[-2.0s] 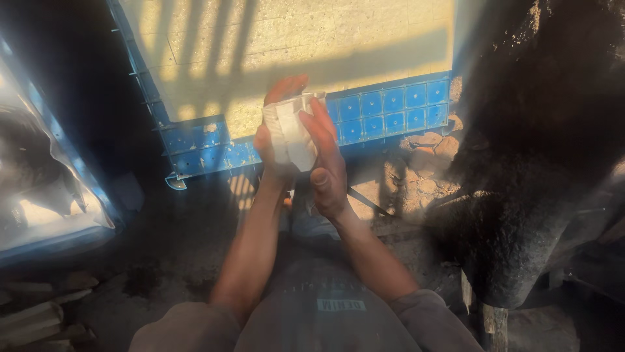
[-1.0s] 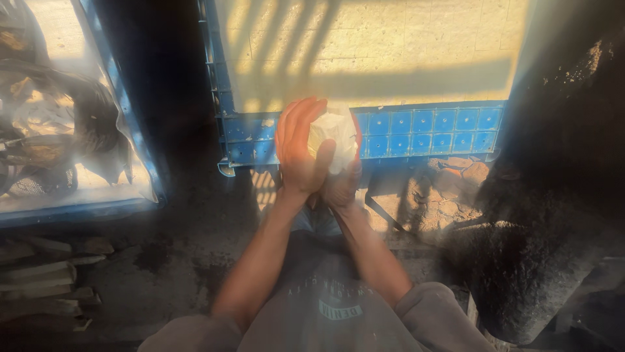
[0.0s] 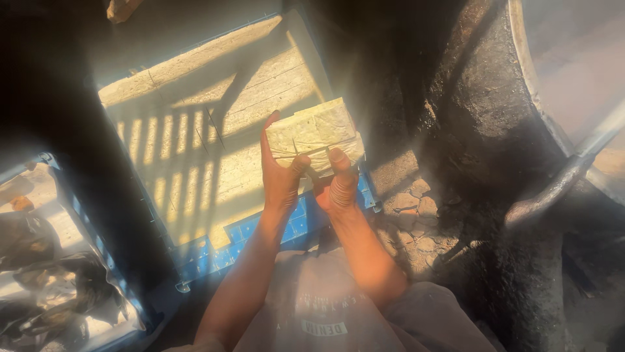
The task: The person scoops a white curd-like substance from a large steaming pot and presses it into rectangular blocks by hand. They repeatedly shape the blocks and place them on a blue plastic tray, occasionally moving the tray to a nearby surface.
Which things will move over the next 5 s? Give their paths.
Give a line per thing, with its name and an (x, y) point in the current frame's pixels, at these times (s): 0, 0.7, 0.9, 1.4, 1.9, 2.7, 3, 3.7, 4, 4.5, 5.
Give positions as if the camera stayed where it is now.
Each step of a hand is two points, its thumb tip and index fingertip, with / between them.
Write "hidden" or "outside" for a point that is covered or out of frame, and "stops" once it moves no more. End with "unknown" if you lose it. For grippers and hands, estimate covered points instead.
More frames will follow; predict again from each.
stack of white tofu pieces: (314, 139) (527, 55) outside hidden hidden hidden hidden hidden hidden hidden hidden
stack of white tofu pieces: hidden hidden hidden hidden hidden (284, 174) (240, 190) (214, 205) (187, 217) (202, 214) (278, 172)
left hand: (299, 157)/(278, 114) outside/(501, 3) (487, 18)/(477, 8) (269, 162)/(275, 153) (302, 169)/(305, 162) (268, 173)/(275, 137) (206, 193)/(219, 160) (189, 205)/(204, 169) (148, 221)/(161, 187) (175, 223)/(176, 190) (272, 172)/(261, 145)
right hand: (336, 150)/(327, 123) (550, 69)/(528, 38) outside (343, 133)/(367, 109) (335, 158)/(350, 135) (318, 179)/(301, 158) (301, 175)/(310, 154) (247, 216)/(245, 185) (249, 199)/(261, 175) (249, 208)/(234, 190) (281, 193)/(272, 163)

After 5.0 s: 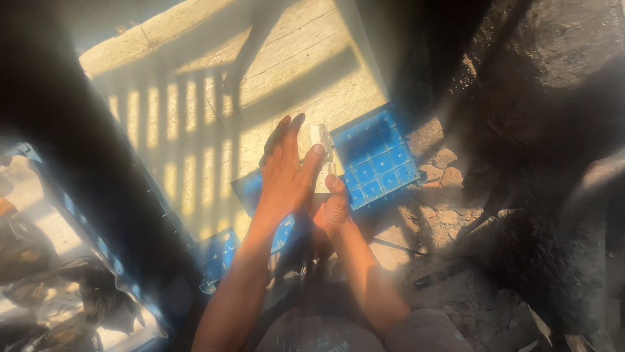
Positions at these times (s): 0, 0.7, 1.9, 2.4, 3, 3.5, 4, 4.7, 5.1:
stack of white tofu pieces: (322, 152) outside hidden hidden hidden hidden hidden hidden hidden
stack of white tofu pieces: hidden hidden (357, 98) (356, 94) (243, 152) (267, 137) (187, 183) (255, 146) (435, 91)
left hand: (318, 152)/(297, 120) (439, 103)/(432, 83) (323, 92)/(324, 85) (344, 88)/(326, 60) (201, 162)/(202, 120) (258, 143)/(244, 108) (139, 200)/(144, 157) (265, 147)/(232, 116) (458, 91)/(431, 38)
right hand: (331, 177)/(308, 143) outside (379, 86)/(390, 60) (387, 95)/(349, 90) (341, 115)/(335, 97) (274, 162)/(272, 122) (273, 150)/(284, 121) (278, 158)/(261, 134) (468, 105)/(424, 76)

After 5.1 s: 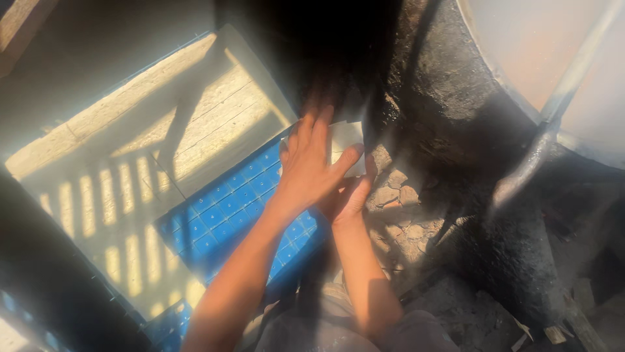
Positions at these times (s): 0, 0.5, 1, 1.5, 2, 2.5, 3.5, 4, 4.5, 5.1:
stack of white tofu pieces: hidden hidden hidden (173, 298) (179, 303) (113, 347) (91, 303) (138, 281) (215, 219) outside
left hand: (357, 151)/(328, 108) (310, 181)/(305, 159) (202, 257)/(197, 238) outside/(107, 320) (136, 351)/(125, 309) outside/(91, 332) (41, 349)/(47, 301) (71, 333)/(87, 285) (233, 237)/(218, 211) outside
right hand: (373, 157)/(335, 133) outside (245, 224)/(248, 191) (191, 310)/(201, 273) (215, 290)/(206, 271) outside (191, 249)/(152, 245) (188, 265)/(155, 252) (254, 215)/(223, 203) (615, 0)/outside

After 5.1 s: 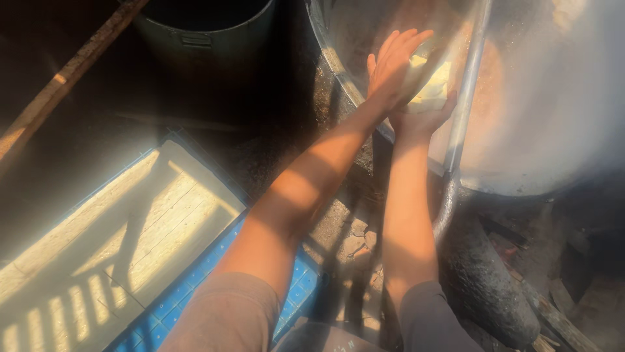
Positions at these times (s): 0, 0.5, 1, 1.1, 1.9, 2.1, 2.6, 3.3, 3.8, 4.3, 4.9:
stack of white tofu pieces: hidden hidden hidden hidden (205, 218) (204, 222) (132, 249) (132, 232) (100, 219) (102, 210) (153, 180)
left hand: (449, 60)/(435, 35) (183, 226)/(188, 209) (171, 302)/(174, 286) (178, 300)/(181, 286) (182, 242)/(180, 221) (195, 236)/(173, 215) (88, 273)/(105, 229) (110, 243)/(123, 208) (56, 245)/(68, 207) (67, 222)/(86, 187) (131, 178)/(85, 165)
right hand: (456, 91)/(429, 62) (322, 130)/(311, 112) (225, 222)/(231, 199) (229, 215)/(234, 198) (247, 191)/(224, 190) (244, 211)/(217, 210) (194, 192)/(202, 158) (220, 183)/(189, 185) (165, 169)/(175, 138) (200, 142)/(177, 147) (205, 159)/(179, 155)

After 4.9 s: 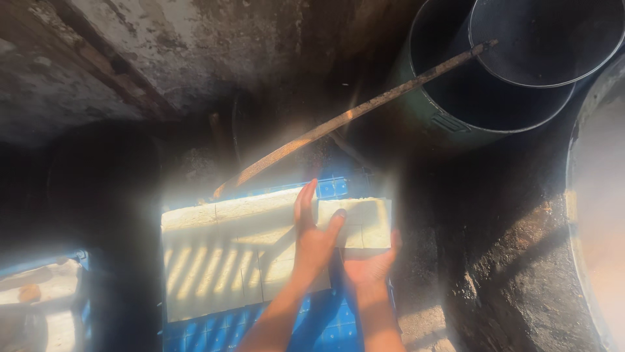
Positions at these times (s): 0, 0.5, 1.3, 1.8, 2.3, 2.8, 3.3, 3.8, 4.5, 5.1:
stack of white tofu pieces: (353, 225) (313, 262) (415, 308) outside hidden hidden hidden hidden hidden hidden
stack of white tofu pieces: hidden hidden hidden hidden hidden hidden (299, 269) (302, 279) (196, 296) (191, 302)
left hand: (344, 216)/(317, 184) (307, 267)/(280, 234) (428, 298)/(414, 264) (565, 285)/(557, 273) (287, 281)/(297, 277) (257, 276)/(267, 263) (254, 273)/(264, 260) (272, 282)/(276, 245) (153, 296)/(176, 258) (162, 293)/(194, 259)
right hand: (398, 230)/(370, 206) (350, 251)/(328, 237) (430, 325)/(429, 297) outside (389, 263)/(420, 234) (304, 258)/(334, 238) (318, 277)/(336, 254) (337, 285)/(308, 264) (283, 289)/(293, 263) (178, 338)/(204, 287)

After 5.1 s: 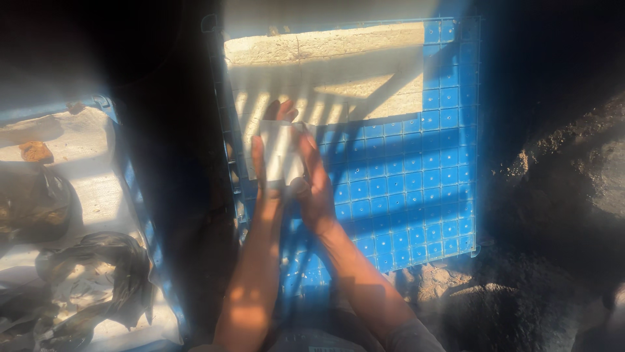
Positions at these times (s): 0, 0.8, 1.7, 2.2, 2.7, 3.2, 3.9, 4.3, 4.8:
stack of white tofu pieces: (283, 154) (208, 164) (438, 177) outside hidden hidden hidden hidden hidden
stack of white tofu pieces: hidden hidden hidden hidden hidden hidden (398, 94) (308, 99) (263, 110)
left hand: (256, 139)/(279, 106) (156, 163)/(176, 123) (478, 199)/(461, 154) (589, 197)/(589, 169) (449, 155)/(441, 140) (374, 107)/(373, 102) (388, 84)/(372, 53) (271, 85)/(289, 52) (229, 100)/(244, 61)
right hand: (300, 182)/(302, 136) (318, 162)/(293, 141) (459, 204)/(427, 169) outside outside (397, 98)/(431, 70) (436, 98)/(394, 78) (374, 100)/(373, 79) (379, 111)/(349, 92)

